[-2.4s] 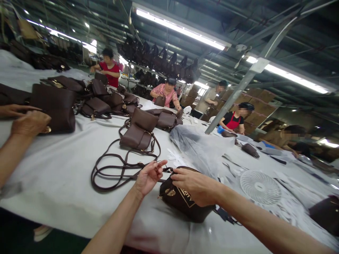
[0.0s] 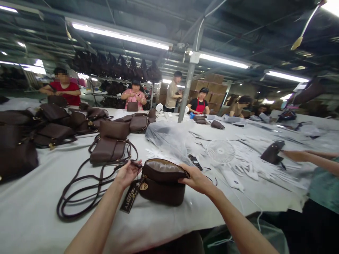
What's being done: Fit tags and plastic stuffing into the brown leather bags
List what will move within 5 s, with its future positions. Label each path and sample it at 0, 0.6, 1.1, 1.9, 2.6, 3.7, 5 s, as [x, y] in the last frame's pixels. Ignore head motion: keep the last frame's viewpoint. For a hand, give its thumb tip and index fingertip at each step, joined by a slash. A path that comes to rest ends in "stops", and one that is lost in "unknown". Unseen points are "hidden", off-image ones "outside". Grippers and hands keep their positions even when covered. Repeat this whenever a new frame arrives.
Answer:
brown leather crossbody bag: [163, 183] [164, 185] [162, 183] [158, 184] [158, 188] [151, 186] [152, 184]
left hand: [133, 162]/[137, 162] [102, 137]/[105, 134] [148, 123]/[152, 125] [120, 118]/[116, 122] [155, 133]/[150, 137] [141, 139]/[136, 141] [153, 148]/[157, 138]
right hand: [181, 180]/[175, 171] [182, 180]/[176, 172] [153, 135]/[156, 110] [231, 120]/[227, 118] [170, 122]/[171, 131] [164, 138]/[163, 141] [165, 139]/[168, 144]

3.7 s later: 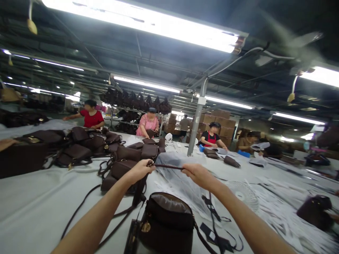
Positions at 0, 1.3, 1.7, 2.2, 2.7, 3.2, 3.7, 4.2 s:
brown leather crossbody bag: [167, 226] [167, 224] [168, 222] [167, 223] [170, 222] [172, 217] [176, 216] [178, 216]
left hand: [159, 170]/[155, 171] [170, 180]/[173, 170] [174, 182]/[176, 176] [177, 185]/[178, 177] [177, 190]/[175, 188] [169, 181]/[163, 181] [166, 181]/[162, 186] [166, 180]/[161, 184]
right hand: [181, 171]/[179, 175] [181, 173]/[183, 178] [179, 176]/[175, 173] [181, 182]/[169, 163] [180, 181]/[179, 179] [216, 229]/[215, 231] [209, 211]/[205, 208] [204, 212]/[203, 213]

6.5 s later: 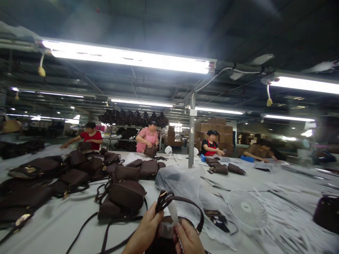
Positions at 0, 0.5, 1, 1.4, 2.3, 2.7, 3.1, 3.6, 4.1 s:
brown leather crossbody bag: [165, 238] [173, 239] [174, 241] [172, 240] outside outside outside outside outside
white wrapping strip: [174, 213] hidden hidden hidden [175, 226] [174, 222] [175, 221] [177, 219] [175, 218]
left hand: [166, 211]/[167, 207] [173, 224]/[176, 202] [174, 230]/[170, 197] [175, 219]/[178, 217] [174, 217]/[178, 223] [174, 219]/[177, 229] [174, 223]/[175, 233] [177, 217]/[175, 228] [181, 209]/[177, 220]

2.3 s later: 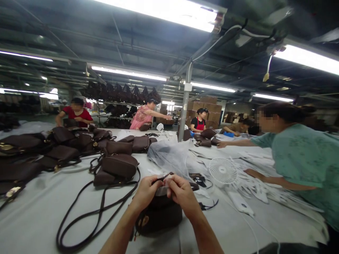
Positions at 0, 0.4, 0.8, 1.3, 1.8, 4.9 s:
brown leather crossbody bag: [159, 213] [159, 212] [160, 213] [159, 211] [158, 211] [158, 200]
left hand: [163, 181]/[166, 185] [163, 183]/[165, 190] [163, 186]/[163, 193] [165, 181]/[163, 189] [170, 175]/[165, 183] [167, 215]/[171, 215]
right hand: [166, 179]/[164, 185] [163, 181]/[163, 172] [162, 178]/[165, 179] [164, 169]/[163, 171] [157, 156]/[156, 158] unknown

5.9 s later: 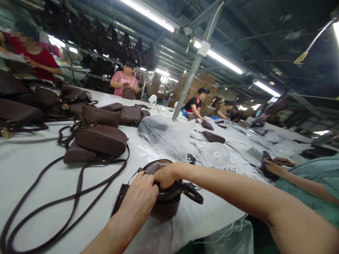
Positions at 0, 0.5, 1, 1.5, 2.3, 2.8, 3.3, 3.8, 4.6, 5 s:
brown leather crossbody bag: [160, 193] [168, 194] [164, 192] [162, 192] [180, 200] [172, 194] [165, 190] [162, 205] [175, 218] [169, 223]
left hand: [155, 192]/[155, 195] [170, 181]/[171, 175] [155, 163]/[160, 162] [150, 158]/[154, 158] [190, 209]/[196, 202] unknown
right hand: [158, 189]/[156, 189] [178, 176]/[173, 175] [174, 200]/[177, 161] [176, 195]/[175, 177] [188, 208]/[189, 201] unknown

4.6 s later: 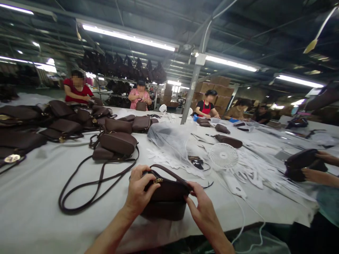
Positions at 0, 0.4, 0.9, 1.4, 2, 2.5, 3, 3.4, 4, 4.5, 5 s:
brown leather crossbody bag: [164, 196] [158, 197] [163, 204] [173, 207] [183, 206] [184, 207] [182, 205] [167, 195] [161, 187] [163, 186] [160, 189]
left hand: [156, 182]/[155, 180] [141, 188]/[146, 178] [157, 202]/[158, 203] [174, 215]/[173, 214] [181, 212]/[183, 209] [188, 194]/[188, 199] [176, 201]/[177, 202] [167, 197]/[170, 202] [156, 189]/[159, 191] [155, 180]/[156, 181] [152, 181]/[156, 179]
right hand: [188, 194]/[185, 183] [174, 186]/[172, 176] [177, 187]/[171, 186] [187, 185]/[182, 186] [188, 184]/[191, 182] [191, 181]/[192, 180] [191, 177]/[193, 178] [183, 176]/[188, 177] [173, 165]/[174, 164] [168, 169]/[173, 170] [166, 172]/[168, 169]

